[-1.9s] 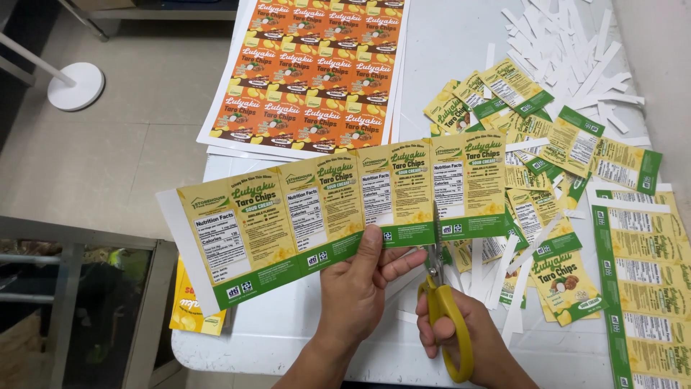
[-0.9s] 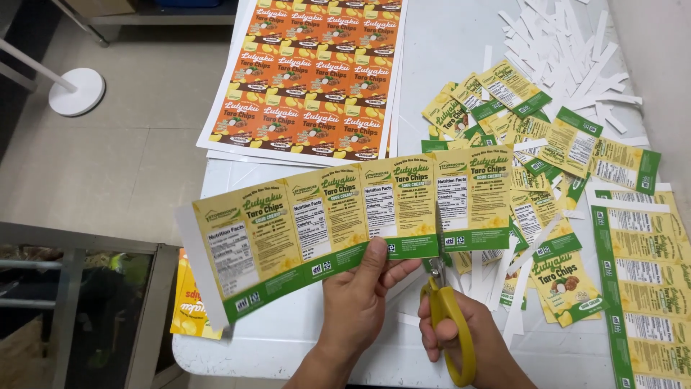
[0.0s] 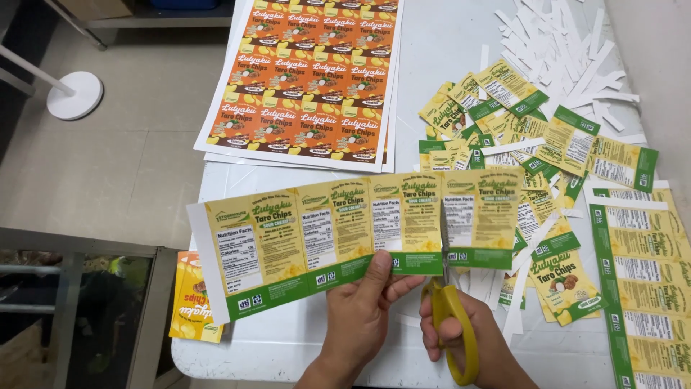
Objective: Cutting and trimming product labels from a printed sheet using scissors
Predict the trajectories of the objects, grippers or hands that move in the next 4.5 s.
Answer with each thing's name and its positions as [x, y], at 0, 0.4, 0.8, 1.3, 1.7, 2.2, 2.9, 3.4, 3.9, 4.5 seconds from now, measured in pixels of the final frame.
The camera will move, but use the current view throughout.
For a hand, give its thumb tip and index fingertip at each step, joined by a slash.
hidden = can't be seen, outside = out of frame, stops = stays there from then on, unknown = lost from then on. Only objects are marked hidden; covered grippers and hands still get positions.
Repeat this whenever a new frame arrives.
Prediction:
yellow-handled scissors: [447, 290] [447, 290] [447, 288] [453, 293] [452, 285] [440, 278] [487, 262] [439, 306] [427, 299] [433, 292]
yellow-green taro chips label strip: [356, 232] [356, 238] [356, 238] [358, 247] [335, 258] [311, 261] [342, 256] [362, 184] [349, 189] [376, 203]
single yellow-green label: hidden hidden hidden hidden [479, 227] [512, 155] stops
left hand: [385, 254]/[405, 257] [384, 260]/[398, 248] [387, 260]/[405, 253] [389, 268]/[404, 256] [390, 272]/[403, 260] [371, 279]/[369, 256] [353, 278]/[352, 264] [369, 217]/[380, 208] [364, 218]/[383, 218] [386, 234]/[399, 233]
right hand: [448, 324]/[423, 314] [445, 323]/[425, 314] [446, 322]/[426, 315] [449, 316]/[423, 306] [445, 310]/[419, 302] [416, 307]/[426, 308] [437, 290]/[455, 281] [463, 347]/[419, 327] [444, 340]/[408, 320] [447, 328]/[411, 310]

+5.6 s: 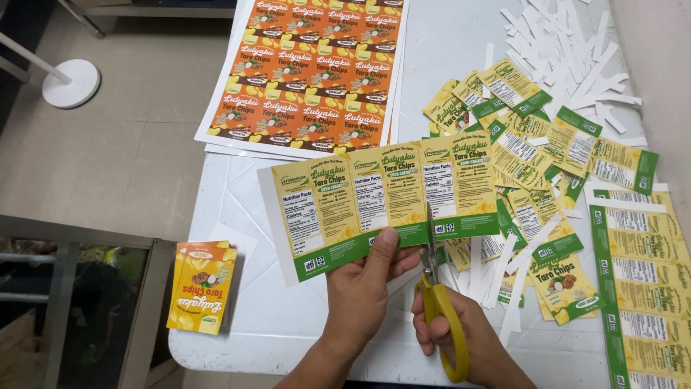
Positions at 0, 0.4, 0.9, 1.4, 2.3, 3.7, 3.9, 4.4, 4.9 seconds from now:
yellow-handled scissors: [435, 290] [435, 289] [441, 290] [440, 290] [450, 288] [429, 310] [429, 303] [431, 297] [434, 296]
yellow-green taro chips label strip: [383, 201] [383, 201] [394, 225] [392, 225] [371, 247] [376, 172] [398, 186] [411, 195] [415, 200]
left hand: [393, 233]/[404, 231] [392, 234]/[403, 228] [401, 254]/[411, 254] [401, 256]/[408, 250] [407, 274]/[407, 257] [359, 210]/[360, 194] [379, 217]/[382, 202] [393, 225]/[397, 213] [397, 228]/[402, 219]
right hand: [440, 323]/[414, 312] [424, 322]/[418, 315] [453, 324]/[417, 312] [439, 320]/[420, 314] [451, 316]/[422, 307] [462, 358]/[412, 336] [456, 348]/[407, 326] [454, 340]/[408, 314] [441, 328]/[411, 315]

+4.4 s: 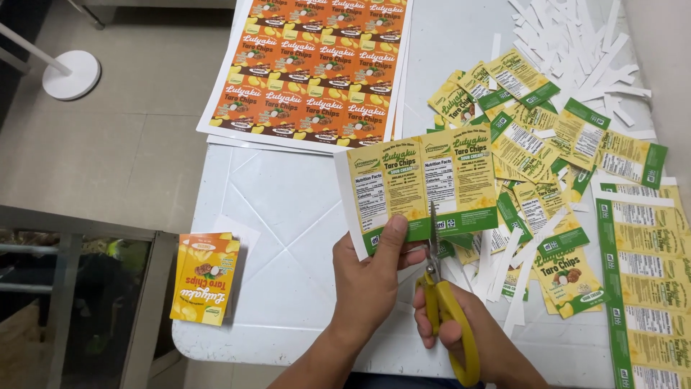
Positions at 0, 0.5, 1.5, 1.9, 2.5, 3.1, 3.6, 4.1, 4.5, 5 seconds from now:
yellow-handled scissors: [437, 290] [440, 289] [438, 285] [444, 285] [442, 285] [446, 285] [449, 284] [442, 271] [482, 265] [491, 250]
yellow-green taro chips label strip: [419, 187] [423, 192] [424, 190] [434, 212] [433, 212] [431, 225] [406, 239] [404, 236] [400, 287] [430, 246]
single yellow-green label: hidden hidden hidden hidden hidden hidden [477, 223] [467, 197] [467, 208] [467, 208]
left hand: [401, 217]/[404, 205] [405, 220]/[410, 211] [405, 220]/[411, 209] [411, 236]/[412, 226] [411, 239]/[412, 227] [415, 252]/[419, 239] [417, 261]/[423, 255] [413, 255]/[419, 250] [373, 291]/[393, 266] [422, 258]/[430, 251]
right hand: [461, 332]/[413, 307] [448, 320]/[416, 308] [426, 315]/[422, 313] [454, 319]/[421, 309] [430, 316]/[423, 311] [442, 315]/[424, 309] [449, 315]/[426, 308] [427, 295]/[426, 302] [438, 303]/[443, 282] [442, 282]/[458, 292]

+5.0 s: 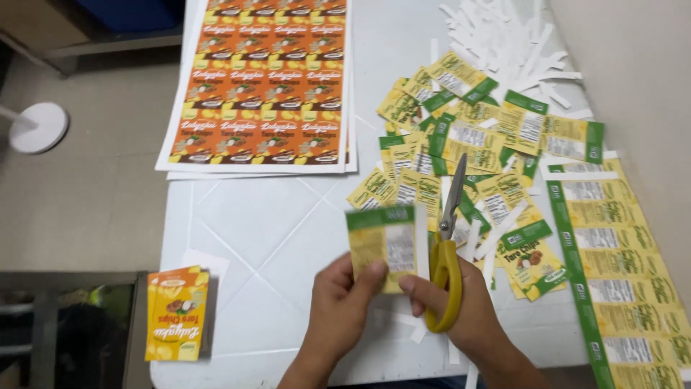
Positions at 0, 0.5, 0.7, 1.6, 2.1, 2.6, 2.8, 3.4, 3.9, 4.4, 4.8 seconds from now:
yellow-handled scissors: [446, 244] [404, 300] [400, 295] [406, 297] [409, 296] [412, 293] [413, 292] [415, 292] [419, 288] stops
yellow-green taro chips label strip: [387, 249] [344, 205] [347, 208] [349, 211] [349, 212] [362, 224] [363, 224] [364, 225] [375, 239] [372, 245] [376, 253]
left hand: [377, 262]/[386, 253] [332, 227]/[344, 212] [334, 230]/[346, 214] [335, 232]/[347, 216] [335, 233]/[349, 218] [350, 244]/[363, 232] [350, 245]/[364, 232] [352, 245]/[365, 233] [363, 257]/[377, 246] [363, 262]/[378, 250] [367, 271]/[382, 259]
right hand: [404, 282]/[421, 289] [421, 339]/[391, 325] [418, 332]/[385, 320] [406, 331]/[393, 322] [398, 333]/[397, 325] [405, 325]/[396, 317] [405, 322]/[397, 317] [403, 331]/[402, 321] [413, 318]/[400, 312] [416, 317]/[401, 313] [419, 317]/[402, 314]

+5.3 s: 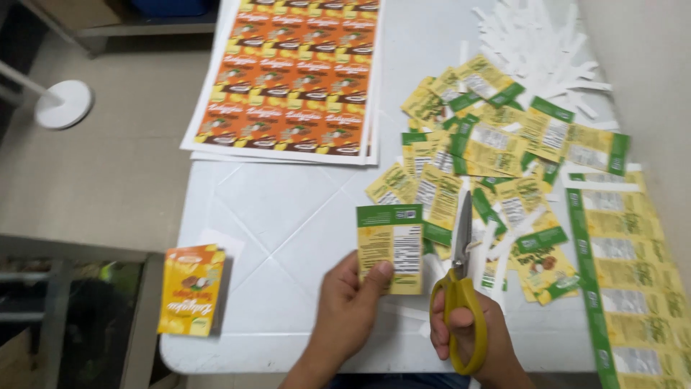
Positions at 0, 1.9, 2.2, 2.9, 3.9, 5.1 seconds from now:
yellow-handled scissors: [460, 283] hidden [574, 305] outside outside [525, 277]
yellow-green taro chips label strip: [390, 249] [513, 139] stops
yellow-green taro chips label strip: [629, 283] [629, 283] [629, 283] [629, 283] [607, 296] [440, 205]
left hand: [388, 264]/[395, 253] [422, 127]/[412, 119] [470, 154]/[466, 147] [616, 303]/[606, 301] [658, 305]/[633, 321] [417, 213]/[421, 224]

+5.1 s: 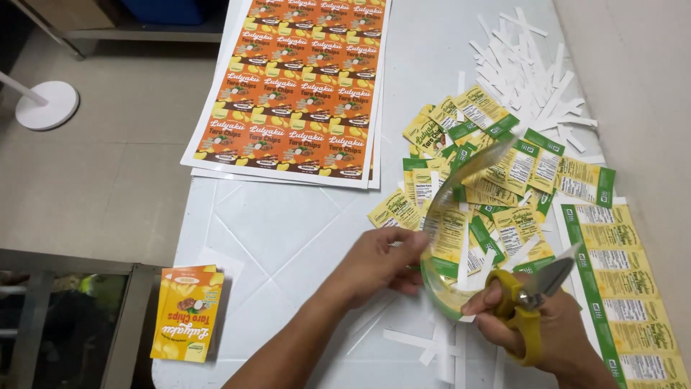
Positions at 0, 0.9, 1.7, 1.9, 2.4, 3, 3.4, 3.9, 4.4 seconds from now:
yellow-handled scissors: [527, 303] [459, 318] [441, 301] [442, 301] [438, 301] [437, 298] [438, 298] [445, 297] [449, 296]
yellow-green taro chips label strip: [443, 227] [273, 193] [282, 237] [283, 234] [286, 235] [287, 236] [287, 237] [295, 233] [289, 255]
left hand: [425, 236]/[426, 246] [326, 215]/[322, 191] [352, 249]/[351, 277] [354, 250]/[353, 276] [353, 250]/[354, 278] [353, 250]/[361, 269] [353, 250]/[360, 250] [333, 250]/[321, 224] [339, 266]/[313, 235]
right hand: [477, 318]/[487, 305] [469, 374]/[433, 339] [457, 337]/[415, 317] [458, 338]/[416, 317] [443, 329]/[416, 323] [429, 326]/[419, 325] [425, 327]/[422, 327] [436, 321]/[426, 323] [449, 319]/[424, 317]

